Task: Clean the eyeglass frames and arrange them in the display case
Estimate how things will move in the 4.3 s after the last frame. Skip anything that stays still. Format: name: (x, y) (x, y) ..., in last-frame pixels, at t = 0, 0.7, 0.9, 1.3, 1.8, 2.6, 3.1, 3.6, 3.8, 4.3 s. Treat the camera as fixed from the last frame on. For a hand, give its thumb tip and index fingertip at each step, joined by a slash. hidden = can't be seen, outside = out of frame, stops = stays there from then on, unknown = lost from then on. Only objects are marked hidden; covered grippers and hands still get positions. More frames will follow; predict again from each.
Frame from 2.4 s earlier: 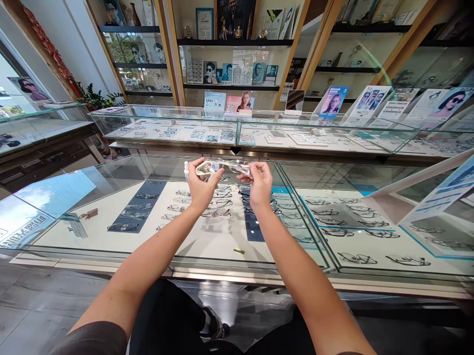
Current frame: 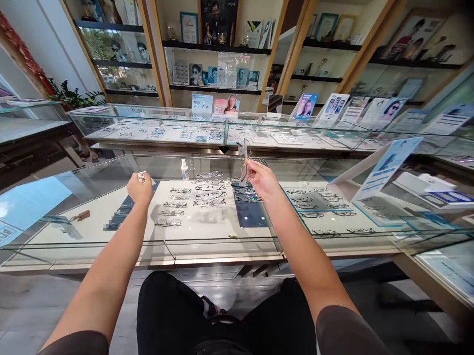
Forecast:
clear-framed eyeglasses: (244, 166) (256, 215) (254, 216) (253, 206) (253, 199) (251, 206) (249, 208) (249, 207) (249, 199) (246, 192)
right hand: (246, 162)/(248, 162) (266, 211)/(265, 208) (262, 210)/(262, 210) (261, 200)/(260, 201) (260, 193)/(257, 192) (256, 206)/(258, 201) (250, 204)/(253, 205) (251, 207)/(249, 203) (260, 194)/(256, 195) (253, 192)/(250, 194)

